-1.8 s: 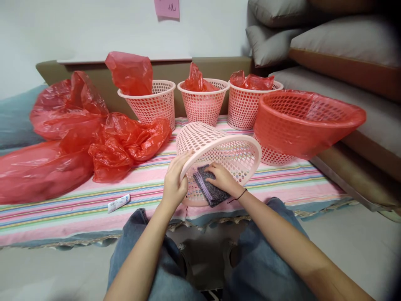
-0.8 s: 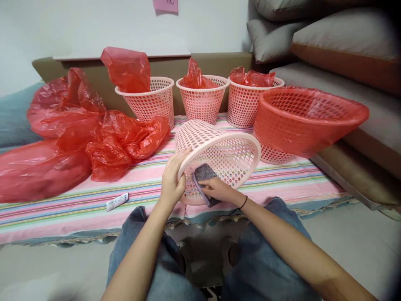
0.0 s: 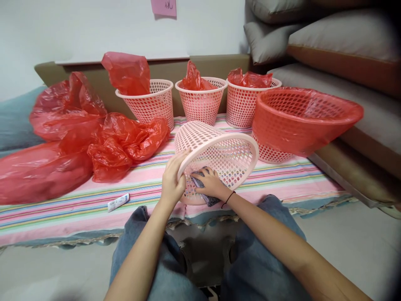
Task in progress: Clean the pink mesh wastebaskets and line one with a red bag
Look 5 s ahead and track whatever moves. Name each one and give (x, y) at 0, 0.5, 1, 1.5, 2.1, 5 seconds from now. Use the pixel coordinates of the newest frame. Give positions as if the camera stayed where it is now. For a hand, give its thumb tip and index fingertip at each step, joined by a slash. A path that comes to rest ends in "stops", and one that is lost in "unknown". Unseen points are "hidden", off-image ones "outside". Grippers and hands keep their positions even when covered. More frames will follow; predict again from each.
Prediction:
gray and purple cleaning cloth: (206, 186) (207, 184) (206, 184) (222, 168) (203, 191) hidden
left hand: (181, 176)/(192, 153) (182, 175)/(193, 153) (183, 175)/(194, 153) (186, 176)/(195, 154) (188, 170)/(196, 151) (190, 176)/(198, 164)
right hand: (193, 189)/(191, 174) (203, 188)/(198, 174) (202, 182)/(198, 172) (217, 172)/(211, 167) (199, 189)/(190, 175) unknown

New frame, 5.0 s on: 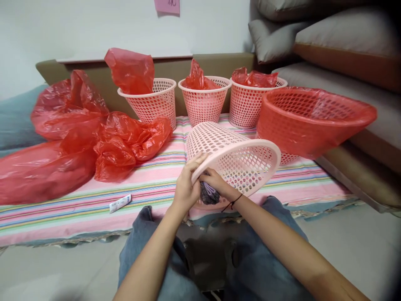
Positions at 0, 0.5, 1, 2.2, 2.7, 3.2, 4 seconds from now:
gray and purple cleaning cloth: hidden (217, 185) (223, 183) (205, 194) (210, 194) (209, 196) (210, 193)
left hand: (195, 178)/(204, 166) (199, 178)/(200, 161) (207, 196)/(203, 172) (191, 176)/(196, 166) (194, 181)/(194, 161) (200, 180)/(194, 162) (199, 178)/(212, 156)

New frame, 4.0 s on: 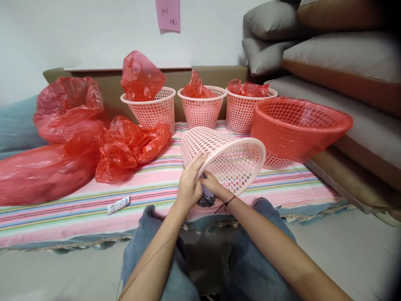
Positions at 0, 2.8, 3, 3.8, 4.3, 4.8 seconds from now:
gray and purple cleaning cloth: (206, 195) (214, 185) (203, 199) (210, 188) stops
left hand: (195, 179)/(207, 158) (193, 174)/(187, 156) (194, 177)/(196, 162) stops
right hand: (195, 180)/(188, 170) (210, 184)/(204, 174) (195, 189)/(189, 175) (205, 181)/(199, 172) (202, 189)/(201, 174) (208, 185)/(206, 184)

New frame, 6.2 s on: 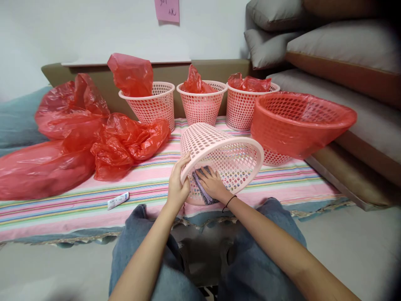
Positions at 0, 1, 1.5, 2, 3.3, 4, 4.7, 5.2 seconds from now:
pink mesh wastebasket: (218, 159) (217, 159) (217, 159) (217, 158) (199, 164) (199, 164) (199, 164) (220, 163)
gray and purple cleaning cloth: (206, 186) (211, 189) (211, 182) (211, 179) (216, 178) (213, 177) (213, 176) (221, 167)
left hand: (187, 177)/(192, 159) (187, 173)/(189, 157) (184, 176)/(188, 159) (185, 175)/(187, 158) (218, 184)/(218, 187) (218, 185)/(215, 168) (193, 183)/(199, 181) (192, 180)/(195, 162)
right hand: (200, 181)/(196, 171) (209, 186)/(209, 167) (209, 197)/(205, 179) (212, 194)/(206, 180) (221, 169)/(215, 170) (220, 170)/(216, 170) (224, 169)/(219, 168) (218, 160)/(216, 157)

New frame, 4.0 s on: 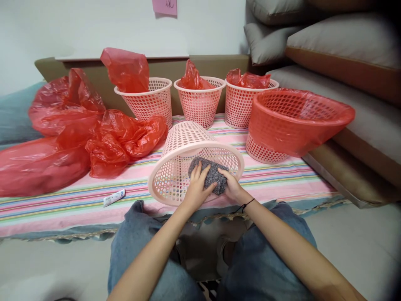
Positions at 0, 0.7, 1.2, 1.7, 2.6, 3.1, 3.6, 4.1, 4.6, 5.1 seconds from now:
pink mesh wastebasket: (194, 162) (194, 162) (215, 161) (220, 167) (223, 164) (228, 165) (227, 163) (221, 162) (213, 184) (219, 187)
gray and purple cleaning cloth: (209, 175) (209, 174) (217, 164) (200, 159) (214, 193) (212, 156) (207, 163) (221, 205) (199, 160) (196, 193)
left hand: (213, 183)/(210, 166) (188, 181)/(192, 179) (186, 178)/(189, 160) (188, 181)/(194, 165) (191, 176)/(197, 161) (206, 190)/(208, 167) (196, 184)/(202, 171) (183, 169)/(183, 154) (166, 181)/(173, 151) (171, 188)/(185, 155)
right hand: (216, 168)/(211, 168) (219, 167)/(215, 166) (214, 158)/(212, 154) (192, 172)/(191, 165) (219, 193)/(212, 189) (207, 160)/(203, 152) (202, 174)/(197, 168) (231, 217)/(217, 205) (198, 168)/(190, 163) (196, 210)/(188, 201)

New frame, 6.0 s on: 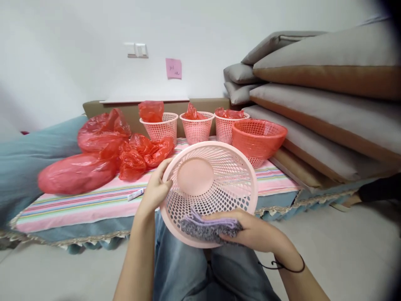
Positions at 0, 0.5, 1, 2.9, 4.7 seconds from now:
pink mesh wastebasket: (207, 190) (223, 197) (217, 196) (220, 186) (210, 180)
gray and purple cleaning cloth: (210, 228) (204, 194) (203, 194) (208, 195) (209, 200)
left hand: (171, 182)/(178, 161) (190, 188)/(206, 164) (183, 186)/(191, 171) (186, 196)/(182, 193) (183, 184)/(182, 177)
right hand: (217, 238)/(202, 219) (205, 197)/(196, 190) (202, 205)/(196, 196) (207, 205)/(199, 197) unknown

